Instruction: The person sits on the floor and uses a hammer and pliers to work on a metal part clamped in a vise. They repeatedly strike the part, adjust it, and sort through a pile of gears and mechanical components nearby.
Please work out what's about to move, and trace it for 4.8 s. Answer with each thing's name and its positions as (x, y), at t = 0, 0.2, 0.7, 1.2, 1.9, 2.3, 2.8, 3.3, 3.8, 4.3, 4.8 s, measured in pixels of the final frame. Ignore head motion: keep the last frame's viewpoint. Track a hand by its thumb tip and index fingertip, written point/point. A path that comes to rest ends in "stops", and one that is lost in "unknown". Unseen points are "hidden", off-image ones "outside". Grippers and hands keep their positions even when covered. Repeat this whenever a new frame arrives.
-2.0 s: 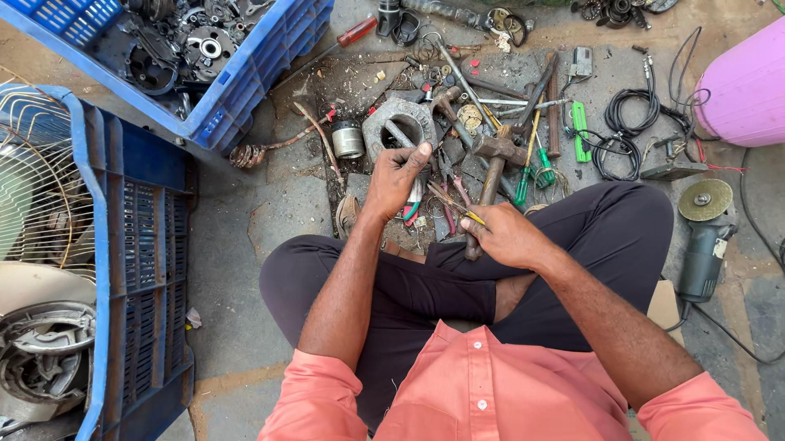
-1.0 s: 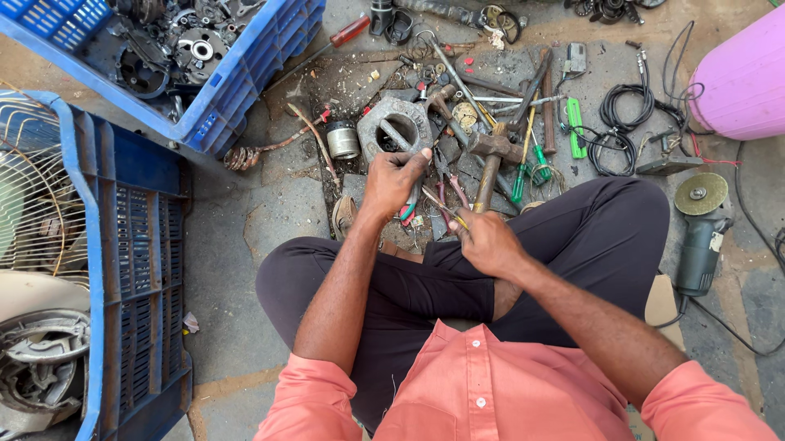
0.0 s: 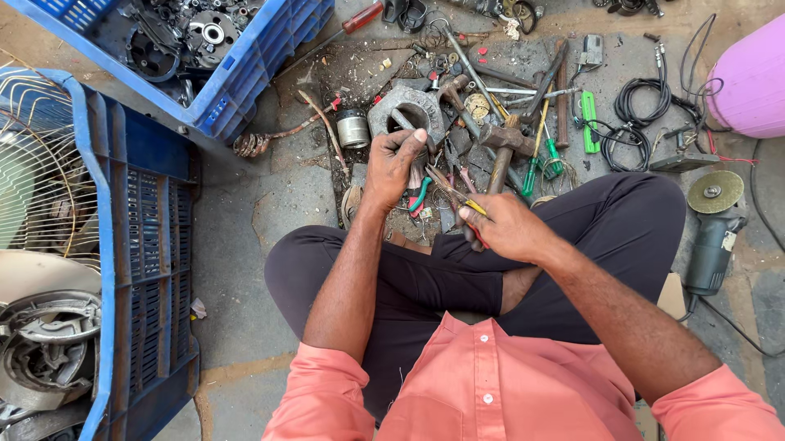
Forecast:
pliers with red and yellow handles: (457, 200) (459, 195) (458, 190) (454, 198) (448, 200) (443, 197) (448, 193) (451, 168) (439, 191) (471, 196) (495, 161)
dark cylindrical motor part: (413, 169) (413, 168) (412, 170) (409, 170) (408, 150) (400, 147) (404, 139) (397, 148) (393, 153) (375, 147) (379, 151)
left hand: (423, 135)/(431, 153) (422, 134)/(431, 157) (419, 134)/(430, 160) (430, 144)/(426, 159) (426, 137)/(417, 140) (413, 132)/(406, 136) (425, 134)/(418, 137) (388, 122)/(399, 132) (383, 125)/(400, 133) (360, 133)/(365, 130) (389, 153)/(374, 137)
right hand: (461, 212)/(471, 229) (466, 209)/(473, 210) (475, 207)/(482, 199) (451, 206)/(464, 211) (443, 203)/(454, 210) (441, 196)/(450, 200) (437, 197)/(447, 204) (440, 174)/(448, 198) (438, 202)/(427, 220) (487, 194)/(472, 198) (497, 173)/(514, 158)

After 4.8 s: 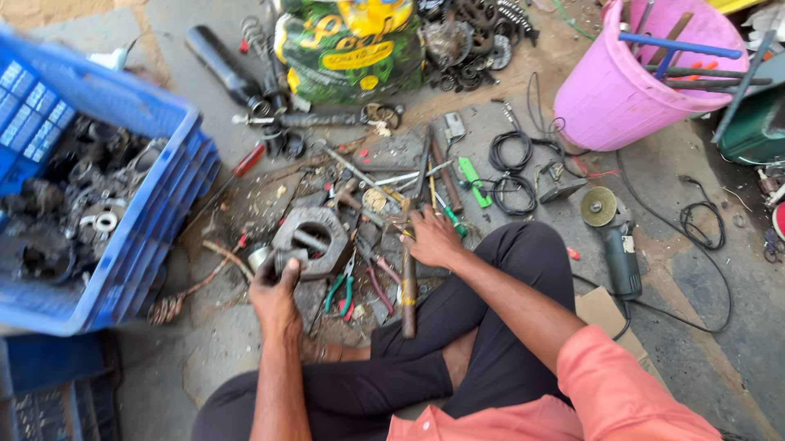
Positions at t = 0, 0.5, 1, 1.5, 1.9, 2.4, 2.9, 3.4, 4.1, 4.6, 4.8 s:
dark cylindrical motor part: (286, 262) (302, 253) (341, 206) (339, 212) (344, 205) (334, 210) stops
round grey clutch plate: (498, 53) (498, 53) (498, 53) (502, 52) (504, 56) (452, 111) (386, 185) (394, 189) stops
part in crumpled clear plastic: (444, 43) (444, 43) (444, 43) (444, 43) (444, 43) (444, 43) (444, 43) (444, 42) (450, 65) (468, 58) (468, 58)
left hand: (295, 262)/(278, 250) (319, 256)/(295, 241) (347, 209)/(319, 194) (347, 218)/(319, 201) (354, 209)/(330, 194) (344, 212)/(319, 202) (338, 212)/(314, 203) (340, 206)/(317, 195) stops
right hand: (404, 239)/(415, 219) (408, 235)/(409, 207) (430, 185)/(435, 156) (508, 54)/(525, 52) (511, 50)/(528, 52) (463, 101)/(465, 90) (408, 177)/(405, 174) (440, 67)/(451, 38) (449, 50)/(457, 52) (454, 39)/(467, 40) (474, 33)/(487, 37)

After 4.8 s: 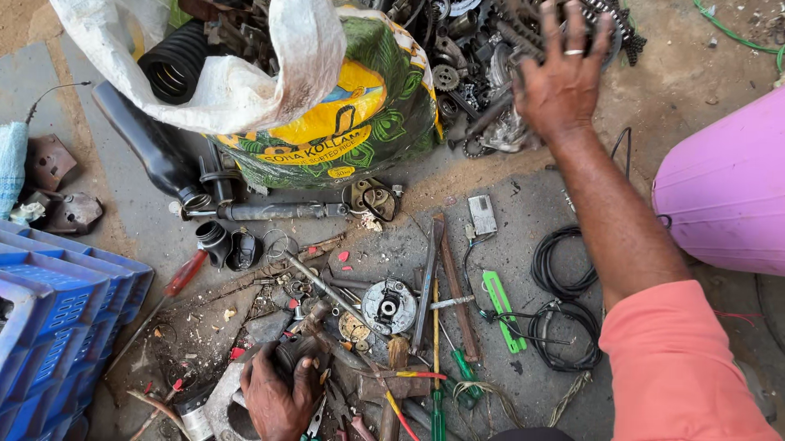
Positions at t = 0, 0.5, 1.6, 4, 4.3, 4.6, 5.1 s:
dark cylindrical motor part: (298, 359) (301, 357) (297, 363) (306, 372) (306, 375) (305, 384) (303, 373)
round silver pulley disc: hidden hidden (458, 141) (368, 313) stops
small silver valve housing: hidden hidden hidden hidden hidden (467, 212) (371, 346)
left hand: (307, 360)/(271, 342) (309, 359)/(274, 342) (306, 360)/(275, 343) (321, 378)/(285, 359) (319, 380)/(285, 361) (315, 385)/(281, 370) (316, 373)/(282, 358)
right hand: (516, 76)/(538, 80) (490, 97)/(505, 102) (473, 137)/(484, 145) unknown

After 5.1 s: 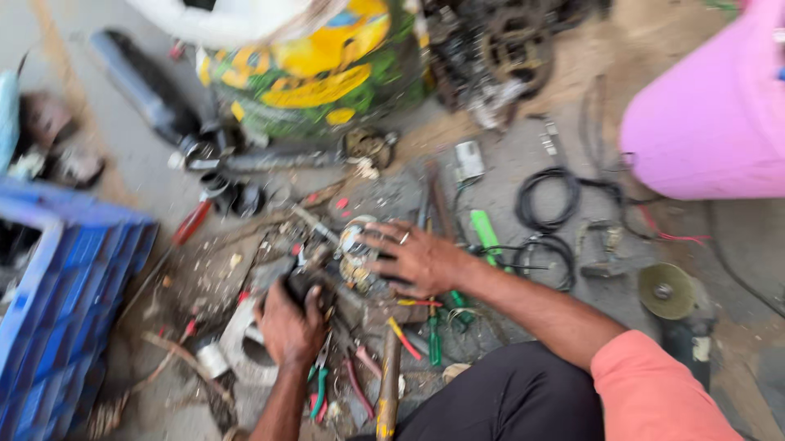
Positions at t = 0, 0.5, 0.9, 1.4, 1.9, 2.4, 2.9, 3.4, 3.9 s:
right hand: (395, 293)/(362, 267) (401, 255)/(380, 216) (505, 50)/(516, 27) (483, 2)/outside outside outside (552, 24)/(566, 16) (565, 10)/(581, 6) (520, 55)/(533, 50)

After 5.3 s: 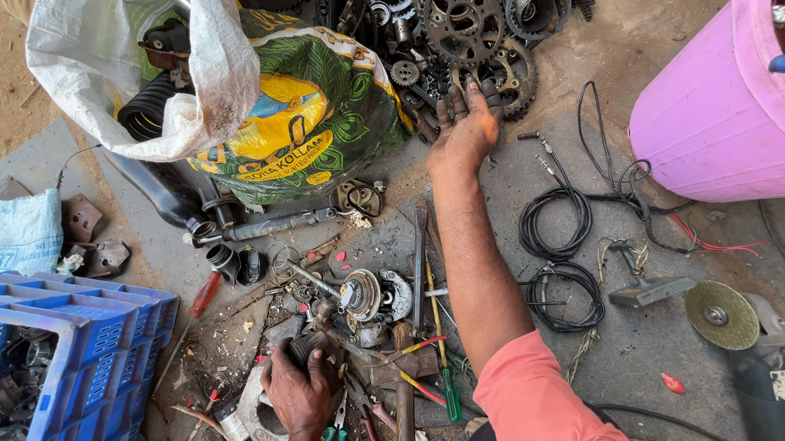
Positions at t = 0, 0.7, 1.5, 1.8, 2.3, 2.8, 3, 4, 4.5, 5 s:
right hand: (474, 90)/(484, 81) (474, 92)/(483, 84) (464, 94)/(474, 87) (463, 95)/(474, 86) (459, 97)/(469, 89) (458, 96)/(467, 88) (457, 97)/(468, 89) (458, 99)/(467, 91) (457, 100)/(468, 91) (442, 96)/(447, 87)

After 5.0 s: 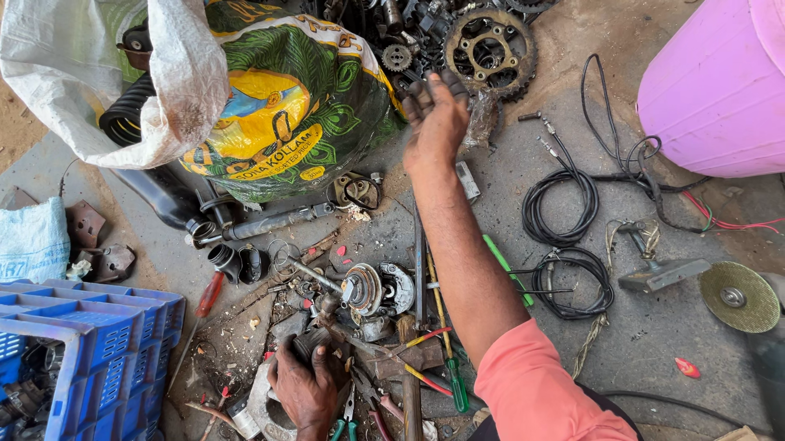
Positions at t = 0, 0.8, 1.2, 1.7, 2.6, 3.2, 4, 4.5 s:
silver metal cylinder housing: hidden hidden hidden hidden (409, 200) (393, 313) (399, 309) (399, 309)
right hand: (435, 80)/(440, 70) (535, 24)/(561, 4) outside outside (402, 201)/(401, 182) (384, 320)/(370, 285) (433, 137)/(447, 98) (462, 102)/(489, 67)

